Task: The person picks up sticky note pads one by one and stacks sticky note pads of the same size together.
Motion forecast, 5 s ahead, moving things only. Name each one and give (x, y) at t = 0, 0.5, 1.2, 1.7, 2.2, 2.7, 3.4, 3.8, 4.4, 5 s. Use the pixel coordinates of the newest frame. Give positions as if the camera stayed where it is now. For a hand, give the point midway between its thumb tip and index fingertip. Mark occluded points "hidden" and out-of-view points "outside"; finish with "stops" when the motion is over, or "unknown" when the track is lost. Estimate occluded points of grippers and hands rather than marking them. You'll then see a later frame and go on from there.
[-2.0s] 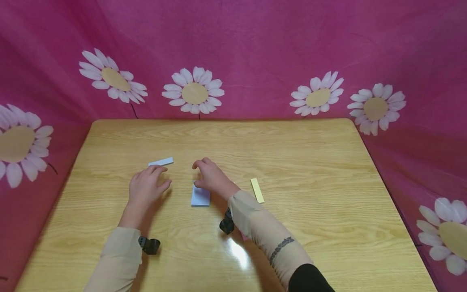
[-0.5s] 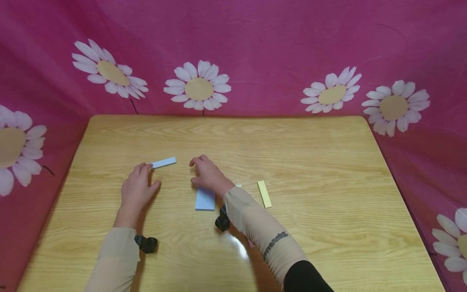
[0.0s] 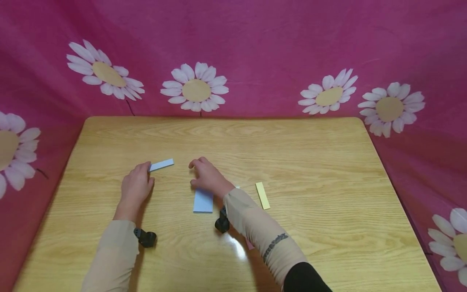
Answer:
narrow blue sticky note pad: (161, 165) (166, 169) (172, 186) (171, 191) (171, 192) (171, 193) (169, 200) (169, 206) (172, 217) (172, 215)
left hand: (158, 169) (164, 171) (169, 184) (172, 187) (172, 188) (172, 190) (171, 193) (173, 196) (179, 204) (178, 205)
right hand: (196, 173) (196, 174) (186, 187) (185, 190) (184, 191) (184, 192) (181, 199) (179, 205) (180, 219) (182, 217)

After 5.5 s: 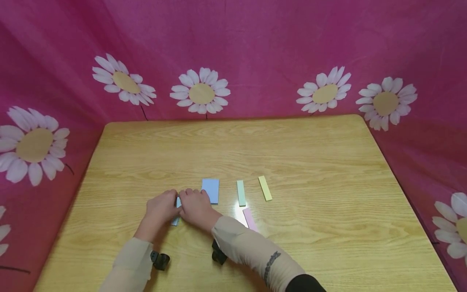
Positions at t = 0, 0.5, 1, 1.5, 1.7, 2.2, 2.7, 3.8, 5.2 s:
narrow blue sticky note pad: (177, 211) (177, 208) (171, 211) (173, 212) (175, 213) (176, 216) (176, 215) (179, 215) (227, 205)
left hand: (185, 202) (183, 204) (169, 211) (174, 203) (178, 200) (179, 203) (177, 200) (182, 201) (231, 188)
right hand: (189, 200) (189, 203) (190, 205) (187, 213) (184, 217) (185, 204) (184, 210) (190, 216) (233, 209)

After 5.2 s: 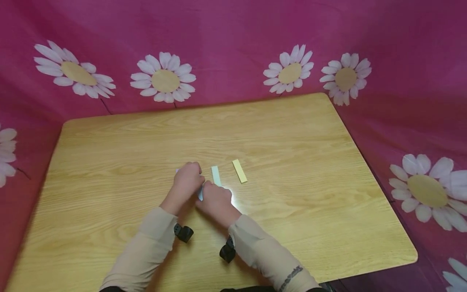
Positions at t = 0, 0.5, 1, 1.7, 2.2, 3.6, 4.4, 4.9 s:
narrow blue sticky note pad: (201, 192) (214, 197) (222, 200) (240, 197) (247, 198) (246, 206) hidden hidden
left hand: (204, 176) (217, 181) (227, 183) (242, 181) (249, 184) (229, 176) (205, 172) (205, 172)
right hand: (207, 195) (220, 199) unknown

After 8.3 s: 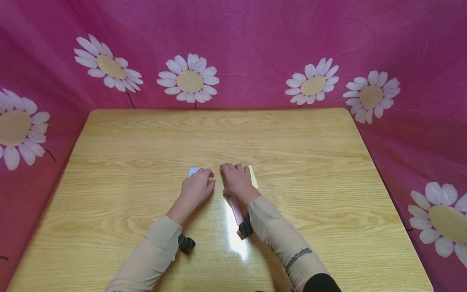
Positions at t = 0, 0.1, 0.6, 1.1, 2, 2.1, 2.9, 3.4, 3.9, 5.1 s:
narrow green sticky note pad: hidden hidden (227, 173) (227, 173) (228, 175) (228, 176) (231, 175) (240, 174) (248, 174) (254, 175)
left hand: (216, 178) (216, 178) (216, 178) (216, 178) (232, 167) (234, 168) (236, 168) (245, 166) (252, 166) (255, 168)
right hand: (227, 178) (228, 179) (232, 174) (234, 175) (233, 177) (233, 178) (237, 177) (245, 175) (253, 175) (256, 178)

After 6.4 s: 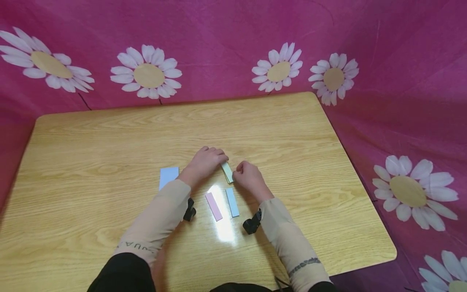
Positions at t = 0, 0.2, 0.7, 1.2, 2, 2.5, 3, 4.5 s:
left hand: (227, 159) (227, 160) (229, 161) (229, 161) (229, 167) (227, 171) (229, 177) (233, 190)
right hand: (239, 171) (238, 173) (236, 173) (236, 174) (236, 181) (236, 184) (235, 191) (239, 205)

